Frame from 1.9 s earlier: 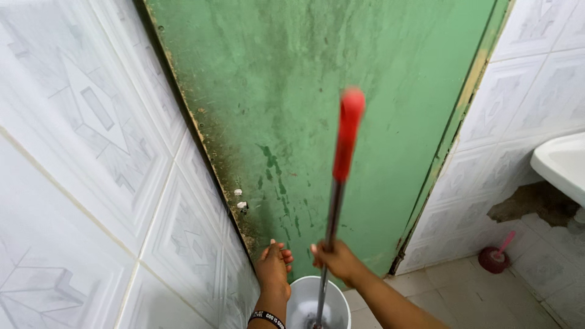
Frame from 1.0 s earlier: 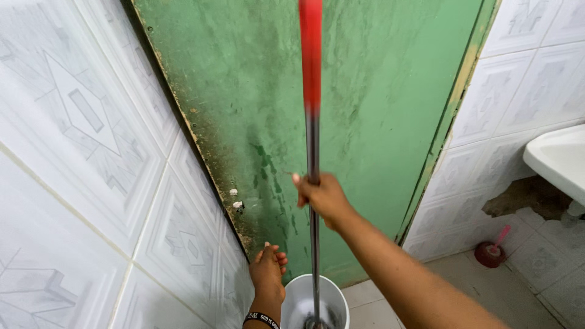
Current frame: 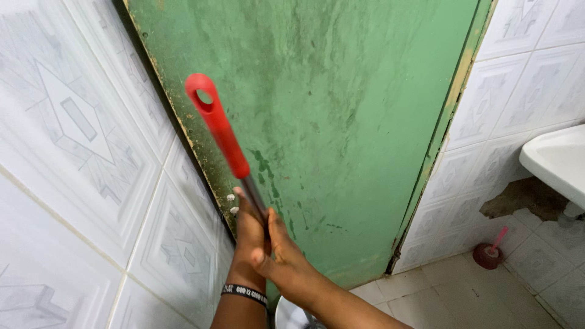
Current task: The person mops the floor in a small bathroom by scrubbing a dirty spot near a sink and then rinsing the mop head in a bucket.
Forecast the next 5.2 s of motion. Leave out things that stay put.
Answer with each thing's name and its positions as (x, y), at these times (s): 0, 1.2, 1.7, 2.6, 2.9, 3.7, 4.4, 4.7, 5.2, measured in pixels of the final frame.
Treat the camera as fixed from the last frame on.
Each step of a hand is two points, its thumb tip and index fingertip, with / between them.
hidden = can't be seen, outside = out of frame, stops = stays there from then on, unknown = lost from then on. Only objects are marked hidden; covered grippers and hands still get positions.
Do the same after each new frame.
mop with metal pole and red grip: (267, 224) (310, 197) (333, 170) (321, 230) (322, 228) (334, 209) (318, 219) (331, 239) (334, 176)
left hand: (238, 193)/(271, 195) (270, 185)/(316, 176) (242, 198)/(281, 187) (267, 232)/(287, 231) (269, 238)/(288, 239) (276, 246)/(295, 248) (272, 246)/(289, 247) (272, 248)/(289, 250) (273, 250)/(290, 253)
right hand: (257, 251)/(272, 208) (294, 168)/(291, 171) (326, 67)/(333, 103) (304, 203)/(314, 214) (308, 210)/(315, 224) (314, 217)/(319, 232) (298, 217)/(309, 233) (310, 245)/(321, 255) (314, 164)/(325, 190)

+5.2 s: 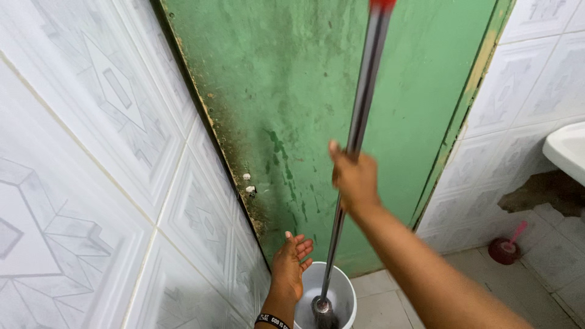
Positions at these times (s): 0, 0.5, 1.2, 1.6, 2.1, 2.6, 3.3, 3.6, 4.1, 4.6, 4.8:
mop with metal pole and red grip: (351, 157) (324, 198) (339, 233) (309, 163) (276, 164) (278, 158) (307, 216) (323, 218) (288, 219) (320, 190) (295, 207)
left hand: (286, 231)/(302, 235) (285, 236)/(300, 239) (290, 240)/(299, 243) (318, 259)/(305, 239) (301, 233)/(300, 234) (291, 176)/(287, 177) (283, 189)/(306, 187) (297, 197)/(322, 188) (253, 168)/(287, 174) (295, 170)/(318, 157) (246, 162)/(296, 158)
right hand: (331, 144)/(341, 171) (306, 217)/(318, 228) (325, 268)/(330, 268) (292, 188)/(301, 202) (278, 209)/(279, 176) (288, 234)/(290, 223) (299, 210)/(296, 191) (313, 189)/(312, 170) (277, 227)/(289, 183) (304, 154)/(306, 129) (294, 209)/(288, 161)

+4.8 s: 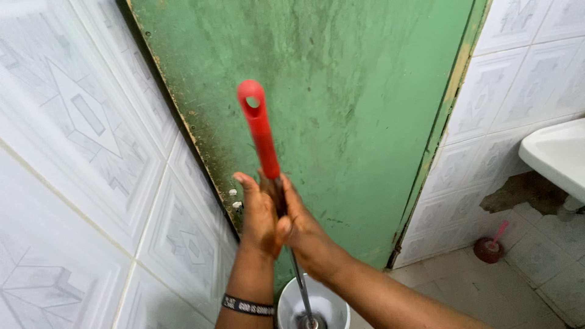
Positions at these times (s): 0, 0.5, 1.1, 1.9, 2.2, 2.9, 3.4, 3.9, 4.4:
mop with metal pole and red grip: (284, 221) (320, 194) (326, 231) (309, 226) (319, 192) (309, 218) (287, 208) (298, 210) (304, 182)
left hand: (234, 177)/(285, 170) (267, 178)/(320, 155) (272, 203)/(287, 223) (274, 221)/(285, 228) (285, 228)/(297, 237) (324, 242)/(329, 248) (292, 170)/(275, 175) (307, 188)/(307, 205) (317, 154)/(312, 180)
right hand: (282, 227)/(277, 175) (297, 138)/(299, 150) (308, 229)/(314, 243) (289, 224)/(297, 239) (298, 183)/(308, 203) (305, 224)/(317, 219) (331, 206)/(336, 210) (331, 241)/(336, 229) (315, 235)/(317, 210)

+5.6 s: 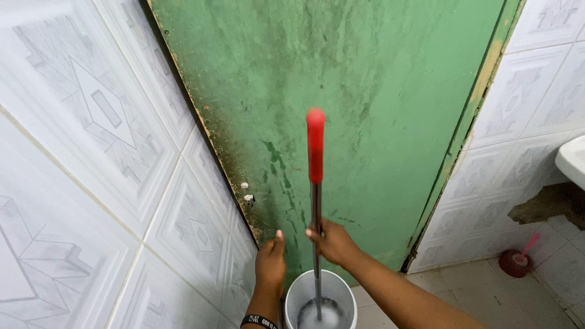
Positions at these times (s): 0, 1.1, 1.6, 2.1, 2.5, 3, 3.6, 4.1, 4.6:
mop with metal pole and red grip: (316, 221) (333, 242) (324, 230) (312, 210) (317, 219) (326, 232) (323, 246) (314, 166) (306, 175)
left hand: (279, 233)/(281, 256) (280, 239)/(288, 246) (279, 240)/(288, 246) (281, 239)/(289, 246) (279, 241)/(287, 248) (279, 243)/(287, 250) (280, 247)/(287, 255) (288, 255)/(292, 259) (277, 221)/(282, 223)
right hand: (307, 232)/(313, 234) (318, 245)/(323, 249) (313, 237)/(317, 238) (305, 220)/(310, 223) (308, 223)/(315, 227) (316, 235)/(318, 238) (313, 262)/(317, 260) (305, 175)/(303, 175) (299, 190)/(298, 191)

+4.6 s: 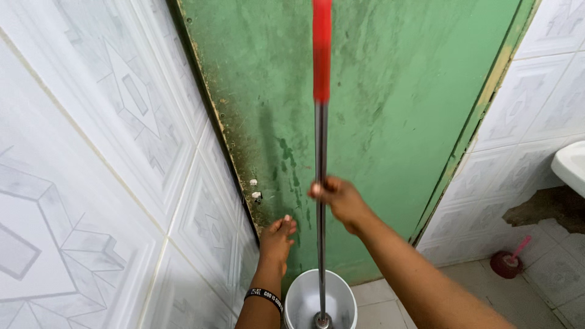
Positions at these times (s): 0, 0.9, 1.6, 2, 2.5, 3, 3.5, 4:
mop with metal pole and red grip: (321, 174) (335, 220) (331, 212) (333, 235) (325, 229) (322, 221) (326, 189) (332, 201)
left hand: (288, 219)/(292, 221) (273, 236)/(278, 239) (274, 237)/(279, 239) (276, 239)/(280, 242) (276, 242)/(281, 245) (277, 243)/(281, 247) (282, 243)/(287, 247) (277, 248)/(281, 250)
right hand: (315, 188)/(312, 189) (325, 231)/(328, 231) (321, 227)/(327, 222) (324, 250)/(329, 247) (316, 247)/(322, 244) (314, 238)/(320, 235) (317, 204)/(324, 204) (322, 206)/(329, 207)

